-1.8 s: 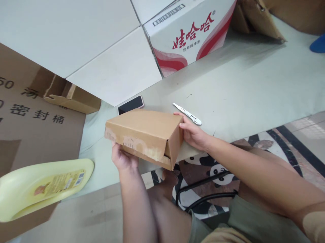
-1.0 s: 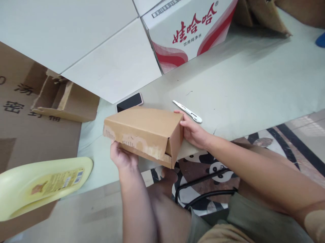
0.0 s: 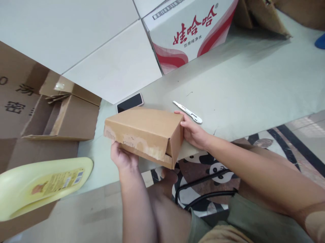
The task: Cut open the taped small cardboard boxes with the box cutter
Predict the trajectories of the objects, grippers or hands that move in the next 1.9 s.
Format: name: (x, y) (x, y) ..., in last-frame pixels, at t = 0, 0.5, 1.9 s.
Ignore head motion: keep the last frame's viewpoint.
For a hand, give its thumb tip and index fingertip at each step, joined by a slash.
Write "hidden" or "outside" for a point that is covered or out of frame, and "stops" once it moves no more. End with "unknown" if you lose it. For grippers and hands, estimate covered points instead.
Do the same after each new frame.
small brown cardboard box: (144, 136) (145, 136) (155, 121)
left hand: (119, 139)/(119, 131) (120, 139)/(118, 130) (147, 148)/(137, 124)
right hand: (178, 124)/(174, 113) (178, 124)/(174, 114) (185, 110)/(193, 103)

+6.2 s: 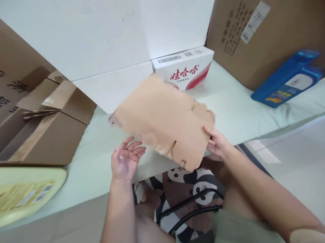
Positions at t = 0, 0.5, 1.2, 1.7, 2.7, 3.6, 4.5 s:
small brown cardboard box: (165, 122) (259, 105) (228, 48) (217, 70) stops
small brown cardboard box: (41, 138) (41, 138) (41, 138) (41, 138) outside (133, 180) (139, 154)
left hand: (119, 145)/(130, 140) (127, 142)/(134, 139) (142, 143)/(142, 146) (139, 149)/(140, 152) (88, 168)/(90, 171) (98, 152)/(108, 169) (96, 154)/(107, 166)
right hand: (204, 128)/(203, 134) (269, 126)/(269, 135) (223, 78)/(226, 73) (175, 105)/(172, 100) (24, 168)/(36, 164) (176, 209)/(174, 201) (196, 162)/(173, 152)

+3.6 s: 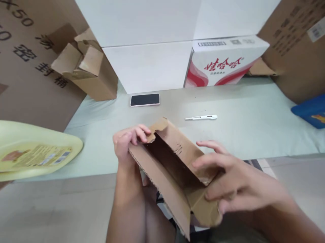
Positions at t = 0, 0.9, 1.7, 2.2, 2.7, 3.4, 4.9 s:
small brown cardboard box: (175, 172) (187, 144) (194, 141) (182, 139) (192, 128) (172, 125) (174, 119)
white box cutter: (202, 117) (202, 117) (202, 117) (202, 117) (202, 117) (196, 122) (197, 127)
left hand: (132, 131)/(135, 150) (127, 131)/(134, 146) (151, 130)/(153, 130) (139, 122)/(139, 122) (148, 129)/(160, 131) (129, 134)/(141, 128) (136, 129)/(140, 122)
right hand: (213, 215)/(205, 204) (228, 167)/(203, 149) (208, 148)/(214, 119) (203, 147)/(194, 133) (199, 155)/(203, 122) (201, 124)/(200, 125) (199, 134)/(193, 125)

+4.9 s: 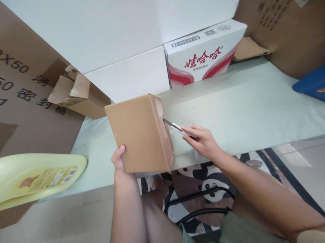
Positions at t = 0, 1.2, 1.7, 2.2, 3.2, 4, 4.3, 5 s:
small brown cardboard box: (140, 134) (154, 126) (159, 128) (163, 123) (167, 122) (160, 126) (161, 126) (158, 126)
white box cutter: (180, 130) (197, 132) stops
left hand: (121, 144)/(127, 134) (126, 139)/(134, 129) (130, 144)/(146, 133) (165, 142)/(164, 135) (177, 144)/(183, 138) (166, 141)/(164, 131) (156, 145)/(160, 133) (177, 153)/(171, 125)
right hand: (183, 136)/(176, 129) (179, 149)/(177, 127) (177, 151)/(181, 130) (182, 142)/(186, 128) (190, 144)/(191, 131) (181, 140)/(179, 133) (177, 145)/(177, 136) (175, 142)/(180, 146)

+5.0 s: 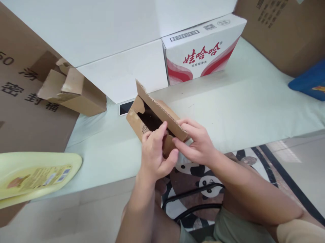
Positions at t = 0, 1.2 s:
small brown cardboard box: (156, 122) (145, 126)
left hand: (177, 150)/(170, 121) (156, 138)/(146, 128)
right hand: (174, 139)/(179, 142) (187, 123)/(188, 122)

